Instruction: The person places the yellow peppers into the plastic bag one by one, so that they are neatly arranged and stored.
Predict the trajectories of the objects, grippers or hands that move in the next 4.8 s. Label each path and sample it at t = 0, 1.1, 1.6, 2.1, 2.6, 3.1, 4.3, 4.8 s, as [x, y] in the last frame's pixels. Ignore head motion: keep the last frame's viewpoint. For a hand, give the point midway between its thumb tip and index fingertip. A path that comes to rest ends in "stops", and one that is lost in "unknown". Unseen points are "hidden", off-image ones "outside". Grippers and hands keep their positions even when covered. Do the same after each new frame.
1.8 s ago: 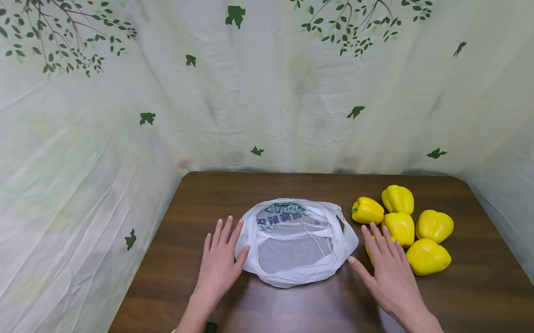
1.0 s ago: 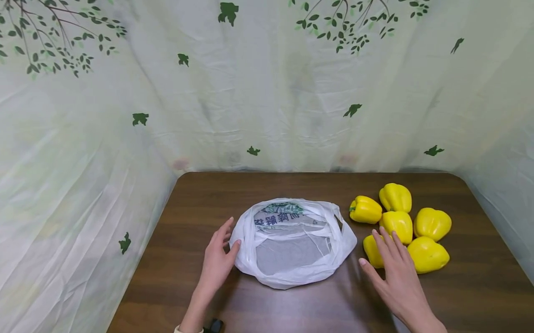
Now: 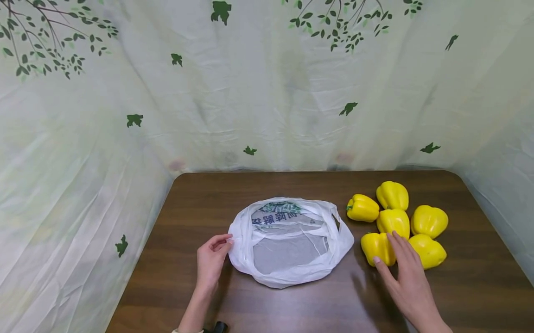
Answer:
yellow bell pepper: [378, 249] [378, 249] [376, 250] [373, 253] [370, 247] [360, 245] [333, 239] [324, 234]
right hand: [368, 245] [368, 245] [366, 247] [364, 248] [363, 243] [353, 239] [327, 234] [319, 230]

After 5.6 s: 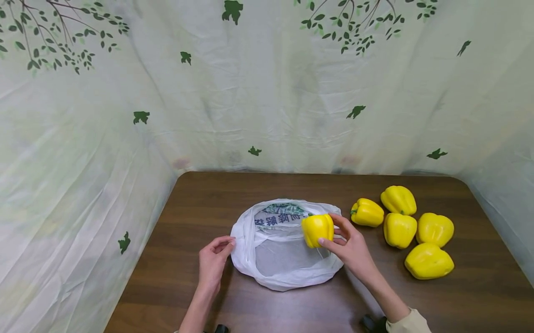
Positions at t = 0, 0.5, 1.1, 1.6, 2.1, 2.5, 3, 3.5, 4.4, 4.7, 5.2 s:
yellow bell pepper: [318, 230] [307, 227] [298, 223] [293, 220] [287, 219] [283, 219] [276, 218] [270, 217] [265, 219] stops
right hand: [312, 226] [301, 222] [293, 217] [286, 216] [279, 213] [275, 213] [268, 212] [262, 212] [256, 213] stops

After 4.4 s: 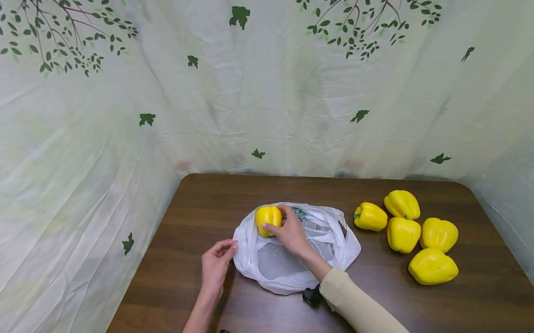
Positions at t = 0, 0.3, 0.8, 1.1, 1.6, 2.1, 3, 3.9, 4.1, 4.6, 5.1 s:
right hand: [259, 215] [258, 217] [260, 219] [263, 220] [272, 222] [278, 227] [311, 229] [344, 224] [350, 219] [352, 210] [352, 210]

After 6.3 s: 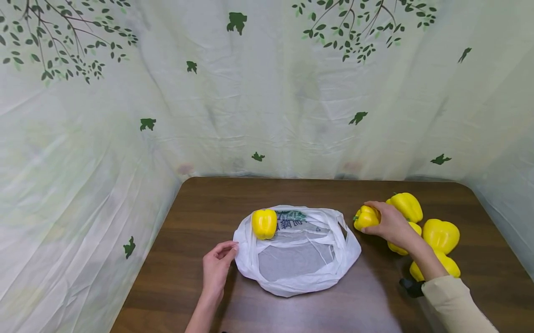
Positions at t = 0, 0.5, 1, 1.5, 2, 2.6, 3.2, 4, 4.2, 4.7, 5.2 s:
yellow bell pepper: [367, 218] [364, 218] [364, 214] [356, 211] [343, 209] [330, 215] [319, 219] [305, 222] [303, 222] [299, 222] [297, 221]
right hand: [353, 216] [351, 216] [350, 211] [341, 210] [328, 208] [315, 215] [305, 219] [291, 220] [289, 219] [284, 219] [280, 216]

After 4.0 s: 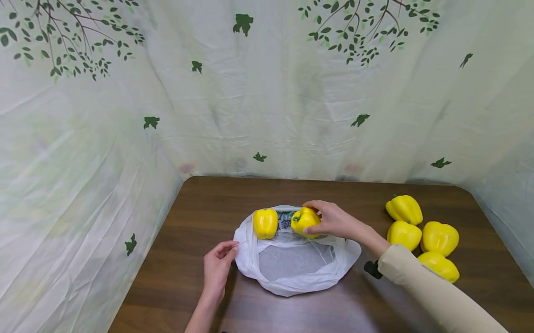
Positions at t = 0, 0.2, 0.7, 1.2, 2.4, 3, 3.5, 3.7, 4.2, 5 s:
yellow bell pepper: [306, 222] [304, 222] [300, 222] [298, 221] [291, 222] stops
right hand: [293, 220] [290, 219] [285, 219] [281, 216] [278, 215] [282, 215] [288, 217] [291, 216] [298, 219] [310, 231]

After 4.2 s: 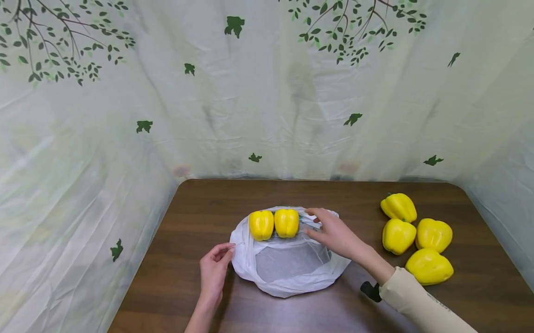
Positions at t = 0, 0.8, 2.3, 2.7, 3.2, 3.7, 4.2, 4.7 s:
right hand: [293, 221] [305, 233] [343, 243] [354, 246] [372, 250] [392, 251] [410, 254] [423, 257]

